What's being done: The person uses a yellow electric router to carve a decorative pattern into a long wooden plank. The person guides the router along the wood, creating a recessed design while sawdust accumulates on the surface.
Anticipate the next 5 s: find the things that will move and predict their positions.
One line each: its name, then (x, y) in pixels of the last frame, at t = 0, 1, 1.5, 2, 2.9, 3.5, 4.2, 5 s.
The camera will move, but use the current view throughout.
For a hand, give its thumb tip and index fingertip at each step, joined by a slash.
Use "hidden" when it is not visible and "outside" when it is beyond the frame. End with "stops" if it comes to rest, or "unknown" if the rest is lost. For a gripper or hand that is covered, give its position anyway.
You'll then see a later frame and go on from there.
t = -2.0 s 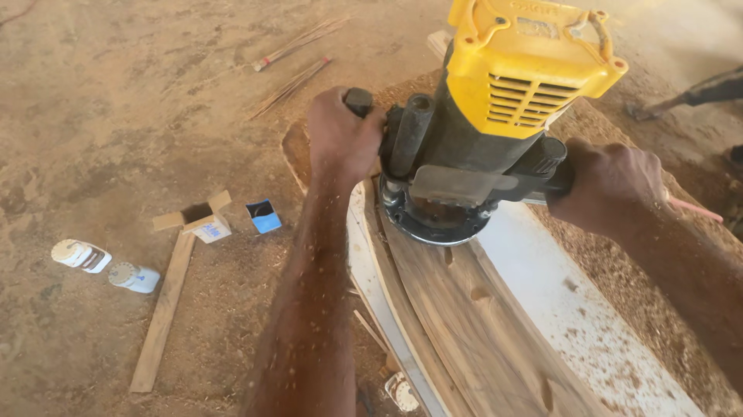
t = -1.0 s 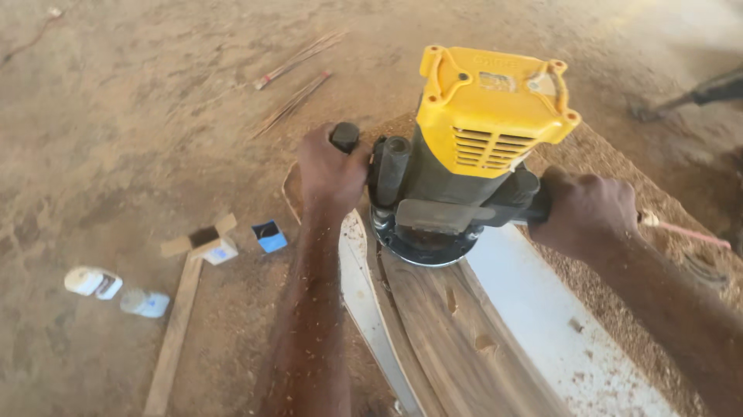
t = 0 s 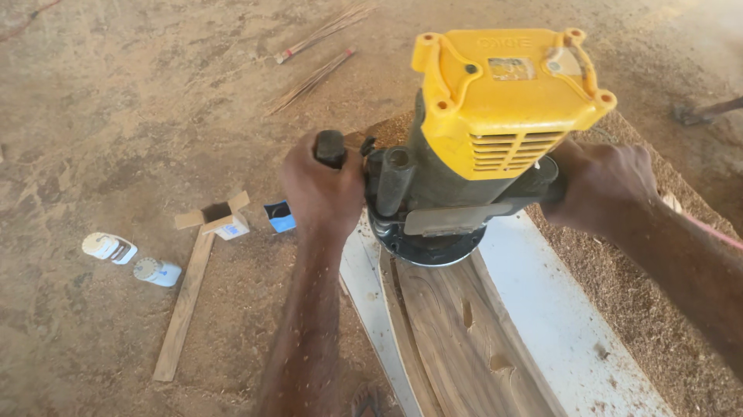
yellow and black electric router: (476, 162) (483, 160) (495, 168) (492, 153) (509, 165) (496, 144) (461, 155) (490, 148)
left hand: (345, 153)/(340, 159) (354, 147)/(345, 153) (377, 142)/(366, 148) (367, 140)/(358, 144) (386, 142)/(379, 142) (375, 128)/(365, 125) (351, 142)/(344, 152) (372, 136)/(359, 137)
right hand: (547, 182)/(541, 160) (562, 191)/(565, 182) (583, 215)/(594, 219) (569, 201)/(575, 189) (584, 217)/(598, 209) (570, 194)/(579, 184) (549, 200)/(558, 191) (570, 190)/(577, 185)

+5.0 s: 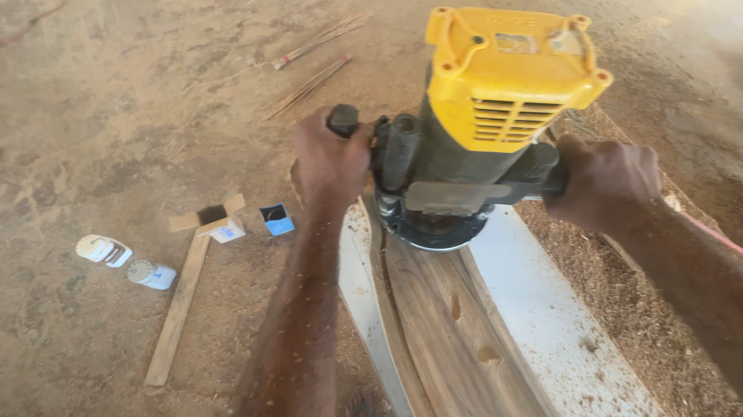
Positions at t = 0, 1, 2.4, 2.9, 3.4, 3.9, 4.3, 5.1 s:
yellow and black electric router: (479, 139) (478, 144) (464, 154) (455, 160) (470, 160) (469, 157) (445, 149) (391, 159)
left hand: (363, 126)/(350, 128) (360, 127)/(350, 136) (332, 158)/(321, 175) (328, 167)/(319, 185) (326, 166)/(317, 183) (331, 167)/(323, 176) (322, 163)/(313, 188) (321, 156)/(309, 183)
right hand: (558, 181)/(565, 177) (551, 189)/(556, 175) (549, 172)/(547, 157) (538, 176)/(551, 172) (549, 177)/(550, 158) (542, 167)/(550, 154) (521, 166)/(515, 142) (503, 181)/(502, 158)

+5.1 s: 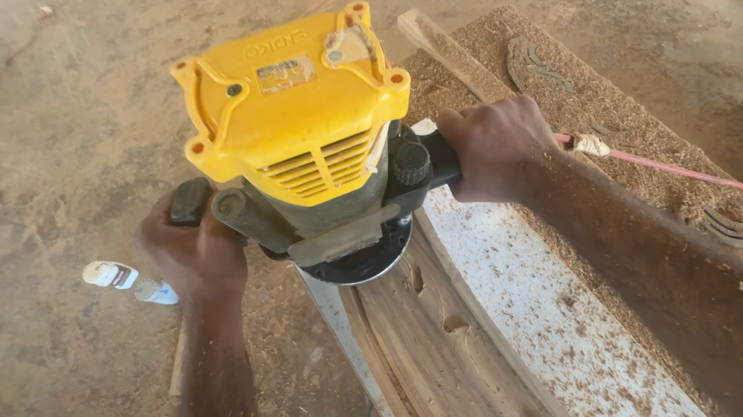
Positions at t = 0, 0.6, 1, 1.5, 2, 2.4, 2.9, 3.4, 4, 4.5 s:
yellow and black electric router: (319, 169) (315, 164) (316, 160) (320, 153) (331, 151) (335, 149) (343, 142) (353, 139) (381, 138) (397, 138)
left hand: (221, 183)/(222, 214) (214, 191)/(221, 202) (217, 186)/(225, 197) (222, 172)/(229, 189) (231, 157)/(233, 174) (239, 145)/(235, 171) (247, 134)/(246, 149) (263, 123)/(259, 136) (284, 109)/(281, 119) (296, 110)/(297, 115)
right hand: (462, 171)/(456, 145) (453, 165)/(451, 144) (452, 163)/(448, 139) (457, 162)/(449, 138) (459, 161)/(457, 143) (465, 165)/(468, 150) (474, 167)/(478, 150) (485, 171)/(488, 157) (505, 179)/(506, 163) (518, 181)/(521, 167)

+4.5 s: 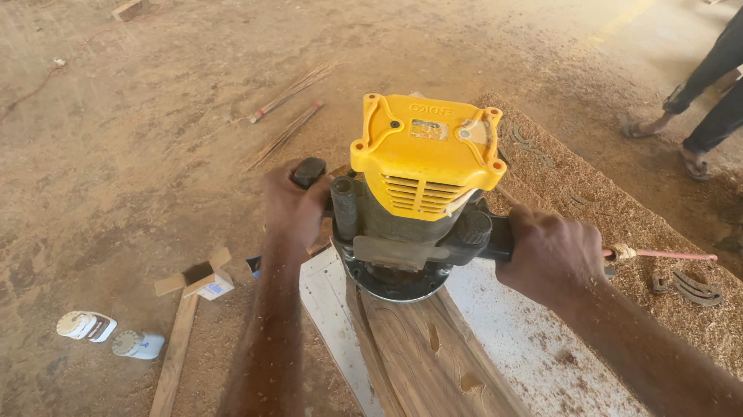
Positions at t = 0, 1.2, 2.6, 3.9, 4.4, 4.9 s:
yellow and black electric router: (412, 207) (434, 201) (430, 209) (444, 226) (434, 170) (420, 162)
left hand: (327, 181)/(326, 184) (315, 194)/(306, 204) (292, 235)/(284, 255) (314, 241)/(308, 246) (317, 168)/(313, 171) (312, 162)/(307, 168)
right hand: (516, 248)/(517, 235) (514, 221)/(522, 214) (501, 218)/(499, 179) (510, 234)/(501, 201) (506, 201)/(509, 186) (493, 191)/(502, 185)

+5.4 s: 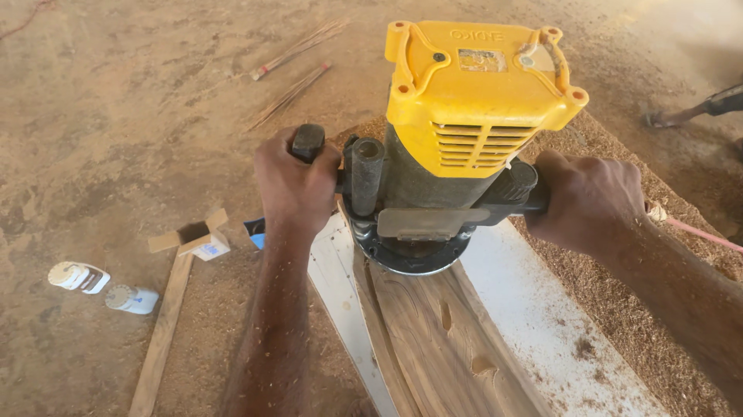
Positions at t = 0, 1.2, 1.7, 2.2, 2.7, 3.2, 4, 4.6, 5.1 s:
yellow and black electric router: (453, 160) (406, 176) (386, 203) (391, 225) (351, 225) (312, 222) (320, 240) (304, 232) (302, 221)
left hand: (326, 151)/(317, 165) (279, 189)/(275, 206) (254, 233)/(250, 252) (267, 264)/(263, 284) (263, 258)/(254, 258) (285, 258)/(249, 230) (289, 278)/(263, 241) (273, 268)/(253, 233) (281, 250)/(253, 219)
right hand: (533, 194)/(546, 190) (499, 179)/(499, 172) (494, 193)/(497, 197) (495, 206)/(495, 190) (476, 211)/(476, 194) (460, 211)/(454, 192) (456, 221)/(457, 201) (439, 210)/(450, 199) (436, 203)/(444, 193)

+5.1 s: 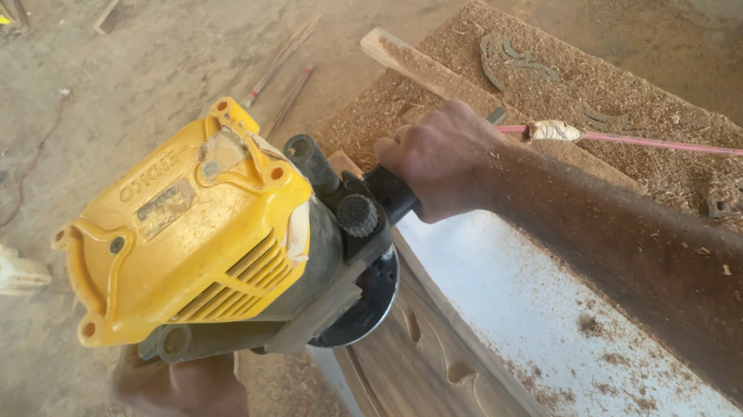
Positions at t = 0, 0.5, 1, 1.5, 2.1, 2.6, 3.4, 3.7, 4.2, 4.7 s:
yellow and black electric router: (241, 249) (243, 232) (251, 223) (263, 215) (281, 206) (292, 199) (316, 188) (324, 187) (332, 183) (348, 183)
left hand: (202, 293)/(190, 261) (191, 275)/(180, 257) (185, 261)/(177, 244) (196, 247)/(195, 237) (202, 235)/(208, 230) (210, 222)/(209, 207) (228, 198)/(233, 197) (232, 186)/(238, 190) (246, 172)/(255, 170) (261, 162)/(268, 166)
right hand: (404, 184)/(409, 172) (407, 181)/(405, 161) (414, 173)/(405, 154) (425, 171)/(412, 155) (444, 173)/(427, 153) (453, 177)/(441, 156) (470, 188)/(469, 167) (479, 190)/(476, 172) (490, 195)/(496, 183) (502, 202)/(512, 196)

